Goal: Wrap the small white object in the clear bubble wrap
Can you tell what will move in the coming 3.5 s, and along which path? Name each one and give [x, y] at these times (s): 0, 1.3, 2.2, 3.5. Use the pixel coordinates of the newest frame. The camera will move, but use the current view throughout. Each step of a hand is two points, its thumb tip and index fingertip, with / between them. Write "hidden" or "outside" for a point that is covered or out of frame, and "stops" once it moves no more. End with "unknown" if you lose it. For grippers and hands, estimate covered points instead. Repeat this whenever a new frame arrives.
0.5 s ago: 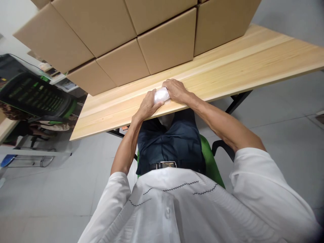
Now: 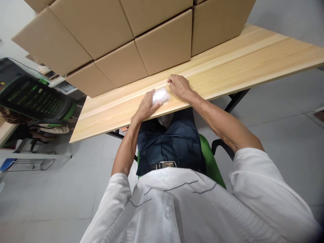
small white object in clear bubble wrap: [160, 96] [157, 95] [156, 96] [151, 95]
left hand: [163, 103]/[157, 90] [152, 100]/[148, 88] [146, 94]/[145, 91] [137, 90]/[137, 91]
right hand: [168, 83]/[165, 84] [159, 85]/[159, 90] [162, 80]/[164, 89] [157, 83]/[156, 83]

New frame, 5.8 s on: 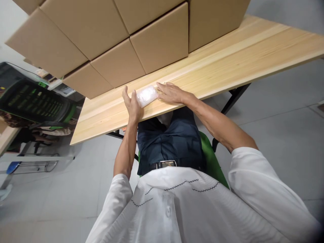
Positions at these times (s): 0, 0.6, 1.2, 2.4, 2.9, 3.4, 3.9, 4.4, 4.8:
left hand: [134, 87]/[130, 84] [152, 92]/[149, 86] [152, 94]/[152, 87] [152, 94]/[152, 87] [153, 94]/[152, 87] [153, 94]/[153, 87] stops

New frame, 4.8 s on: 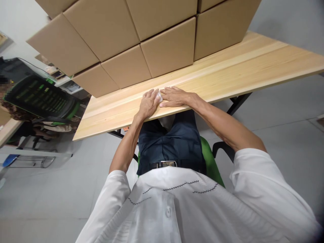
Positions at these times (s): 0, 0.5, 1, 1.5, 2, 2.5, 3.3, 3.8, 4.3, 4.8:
left hand: [160, 96]/[159, 90] [160, 96]/[159, 91] [159, 96]/[158, 89] [137, 89]/[143, 88] [137, 88]/[144, 90] [139, 88]/[145, 90] [141, 88]/[147, 92] [142, 87]/[147, 94] [150, 92]/[155, 99] [143, 92]/[144, 94]
right hand: [159, 106]/[157, 97] [159, 105]/[157, 95] [163, 93]/[162, 97] [166, 88]/[165, 93] [166, 89]/[165, 94] [166, 91]/[164, 94] [164, 95]/[162, 99] [164, 98]/[160, 100] [165, 99]/[165, 104] [165, 95]/[165, 99]

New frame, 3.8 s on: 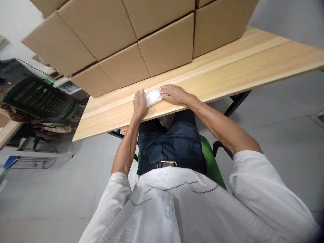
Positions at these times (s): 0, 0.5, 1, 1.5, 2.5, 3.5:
left hand: [141, 87]/[146, 94] [149, 92]/[153, 99] [141, 92]/[143, 94] [141, 90]/[142, 99] [155, 95]/[156, 90] [155, 97]/[159, 92]
right hand: [163, 97]/[159, 100] [164, 99]/[164, 103] [164, 95]/[164, 98] [164, 95]/[167, 100] [163, 97]/[160, 102] unknown

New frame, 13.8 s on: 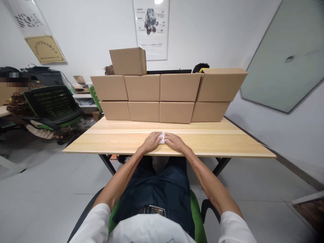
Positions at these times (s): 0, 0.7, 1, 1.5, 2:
left hand: [161, 137]/[163, 134] [159, 135]/[160, 132] [154, 130]/[152, 122] [152, 132]/[142, 120] [152, 131]/[141, 120]

